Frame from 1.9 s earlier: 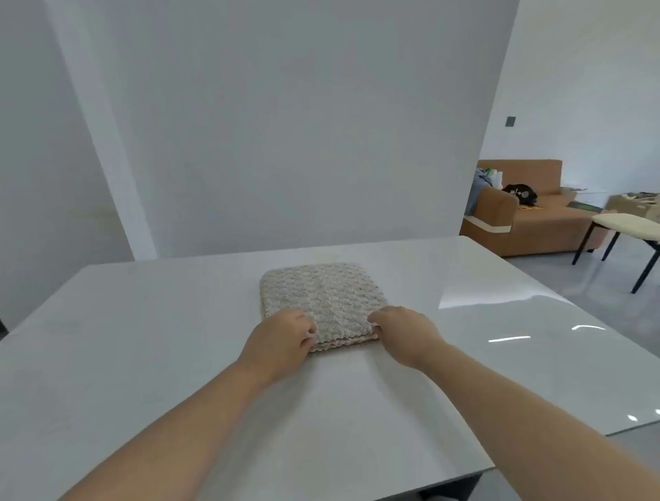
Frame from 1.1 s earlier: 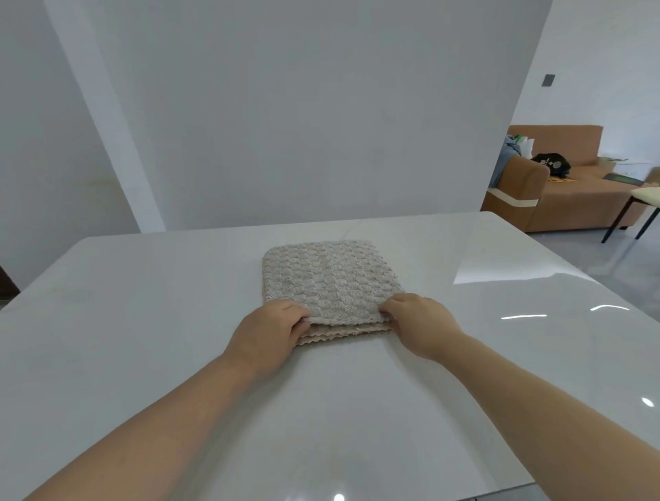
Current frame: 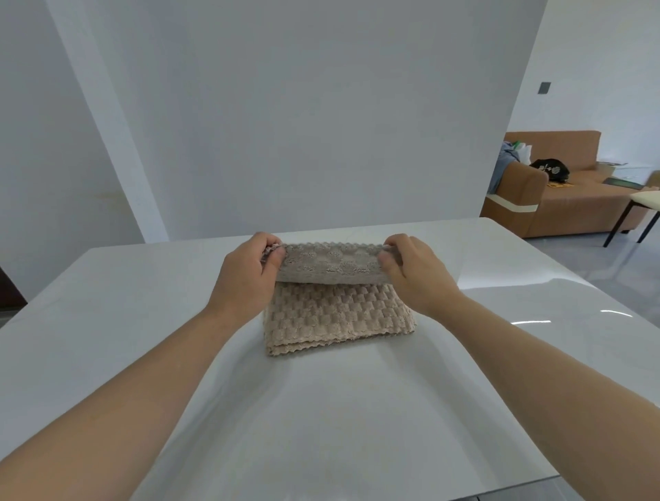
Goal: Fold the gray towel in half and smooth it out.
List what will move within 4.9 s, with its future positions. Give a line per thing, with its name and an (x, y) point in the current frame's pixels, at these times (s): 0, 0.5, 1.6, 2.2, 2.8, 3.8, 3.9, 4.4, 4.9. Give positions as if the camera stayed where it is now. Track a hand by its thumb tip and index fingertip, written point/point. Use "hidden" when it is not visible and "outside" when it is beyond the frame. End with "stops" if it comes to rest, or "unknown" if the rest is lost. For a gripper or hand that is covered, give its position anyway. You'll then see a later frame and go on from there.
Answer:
gray textured towel: (332, 263) (338, 315) (345, 406) (338, 406) (340, 403) (338, 399) (337, 398) (330, 365) (346, 407)
left hand: (278, 248)/(282, 250) (296, 351)/(302, 337) (317, 420)/(315, 394) (284, 378)/(293, 359) (277, 380)/(269, 371) (274, 380)/(264, 361) (269, 380)/(270, 353) (250, 350)/(242, 342) (277, 452)/(266, 457)
right hand: (383, 253)/(387, 247) (387, 340)/(405, 343) (406, 399)/(401, 384) (385, 365)/(404, 367) (394, 358)/(397, 349) (397, 362)/(394, 344) (398, 362)/(394, 343) (411, 334)/(419, 330) (440, 429)/(434, 423)

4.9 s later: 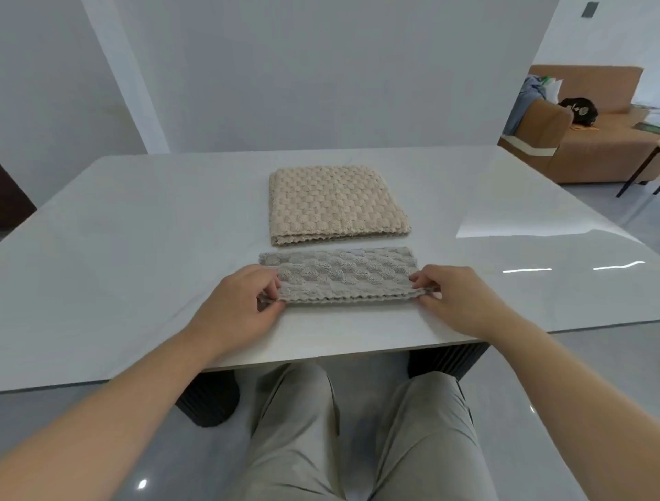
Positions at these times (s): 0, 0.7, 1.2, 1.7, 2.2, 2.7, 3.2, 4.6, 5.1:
gray textured towel: (341, 275) (340, 285) (336, 286) (338, 284) (351, 284) (346, 285) (357, 280) (304, 286) (300, 277)
left hand: (281, 304)/(272, 303) (332, 266)/(330, 242) (313, 269)/(304, 247) (337, 268)/(330, 246) (311, 263)/(293, 236) (389, 294)/(348, 247) (410, 312)/(362, 246) (277, 266)/(277, 260) (277, 263)/(283, 258)
right hand: (422, 299)/(417, 293) (344, 258)/(341, 239) (363, 265)/(369, 245) (340, 269)/(339, 247) (393, 258)/(409, 242) (400, 255)/(419, 261) (404, 223)/(417, 223) (304, 260)/(306, 223) (294, 268)/(295, 236)

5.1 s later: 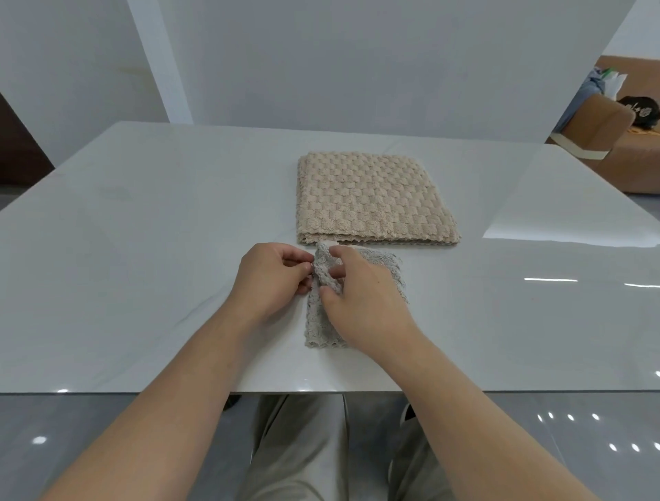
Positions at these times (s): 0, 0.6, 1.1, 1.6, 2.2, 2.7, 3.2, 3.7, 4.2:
gray textured towel: (332, 289) (344, 295) (359, 299) (362, 298) (362, 295) (452, 287) (449, 292) (519, 268) (555, 191)
left hand: (305, 267)/(313, 262) (319, 272)/(313, 248) (356, 285)/(349, 252) (356, 291)/(345, 253) (368, 344)/(362, 299) (448, 332)/(456, 298) (427, 255)/(397, 274) (492, 249)/(470, 232) (520, 175)/(525, 160)
right hand: (328, 280)/(331, 241) (365, 259)/(363, 243) (368, 280)/(373, 255) (373, 292)/(384, 259) (384, 319)/(381, 309) (494, 308)/(495, 298) (481, 301)/(501, 315) (561, 274)/(585, 272) (588, 192)/(600, 185)

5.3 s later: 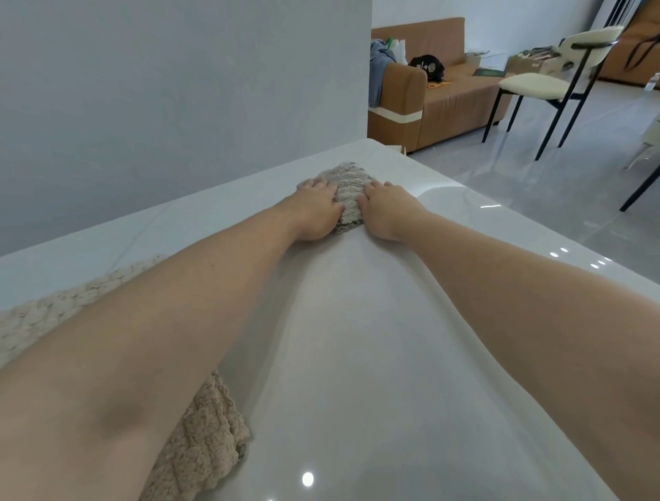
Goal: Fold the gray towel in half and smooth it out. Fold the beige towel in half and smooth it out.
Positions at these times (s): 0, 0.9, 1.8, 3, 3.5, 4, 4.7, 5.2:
beige textured towel: (93, 294) (93, 294) (153, 321) (158, 285) (132, 314) (156, 379) (192, 492) (219, 468)
left hand: (339, 201)/(332, 182) (200, 331)/(222, 290) outside outside outside outside unknown
right hand: (364, 197)/(366, 204) (293, 293)/(285, 262) outside (49, 388)/outside outside outside unknown

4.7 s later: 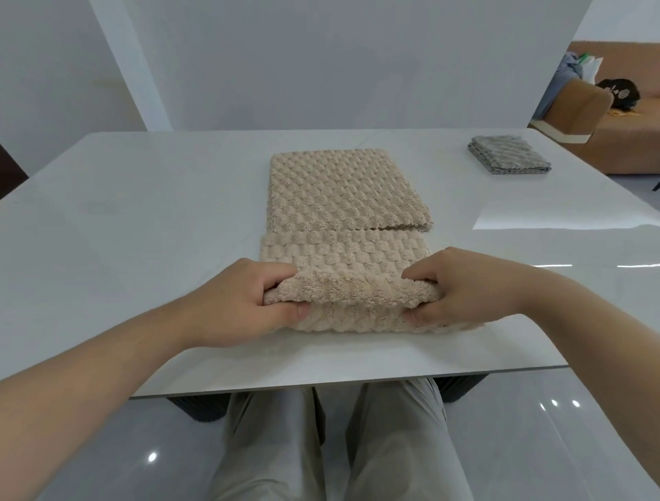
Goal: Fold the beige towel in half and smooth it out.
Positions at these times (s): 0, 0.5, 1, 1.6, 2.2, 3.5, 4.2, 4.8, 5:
beige textured towel: (351, 284) (357, 285) (351, 275) (353, 278) (355, 271) (365, 243) (371, 286) (381, 290) (376, 290)
left hand: (310, 308)/(298, 307) (297, 250)/(288, 251) (285, 246)/(287, 238) (285, 249)/(284, 238) (288, 247)/(289, 226) (288, 213)/(290, 202) (304, 326)/(312, 319) (351, 273)/(345, 270) (365, 265)/(359, 236)
right hand: (403, 314)/(430, 305) (411, 256)/(415, 252) (408, 236)/(409, 233) (407, 245)/(405, 238) (415, 231)/(423, 236) (454, 214)/(454, 213) (461, 311)/(461, 298) (439, 268)/(442, 278) (383, 248)/(375, 227)

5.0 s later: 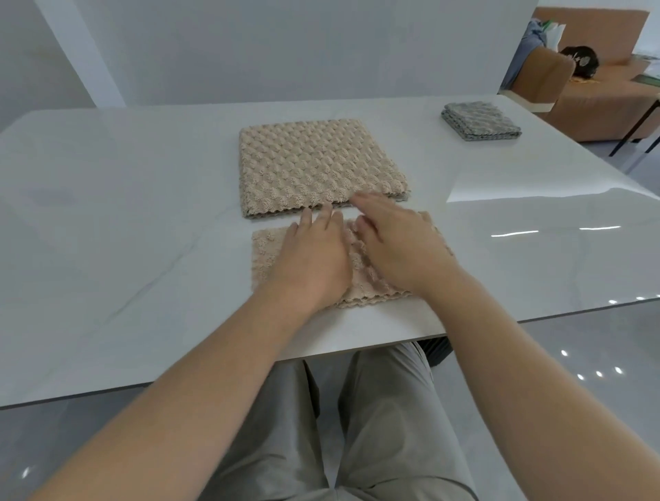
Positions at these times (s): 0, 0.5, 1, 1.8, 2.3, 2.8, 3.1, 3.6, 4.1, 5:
beige textured towel: (356, 261) (357, 263) (361, 263) (361, 261) (367, 259) (324, 266) (308, 252) (317, 259) (297, 265) (329, 267)
left hand: (344, 235)/(336, 207) (345, 246)/(327, 216) (329, 248)/(279, 220) (422, 291)/(357, 219) (436, 302)/(369, 220) (265, 231)/(269, 224) (262, 248)/(263, 240) (260, 243)/(266, 238) (281, 247)/(263, 220) (320, 261)/(301, 223)
right hand: (361, 217)/(351, 196) (370, 237)/(376, 213) (407, 229)/(420, 209) (427, 208)/(442, 229) (387, 174)/(412, 204) (341, 222)/(342, 214) (297, 251)/(304, 253) (276, 267)/(287, 266) (304, 235)/(305, 219) (347, 237)/(346, 211)

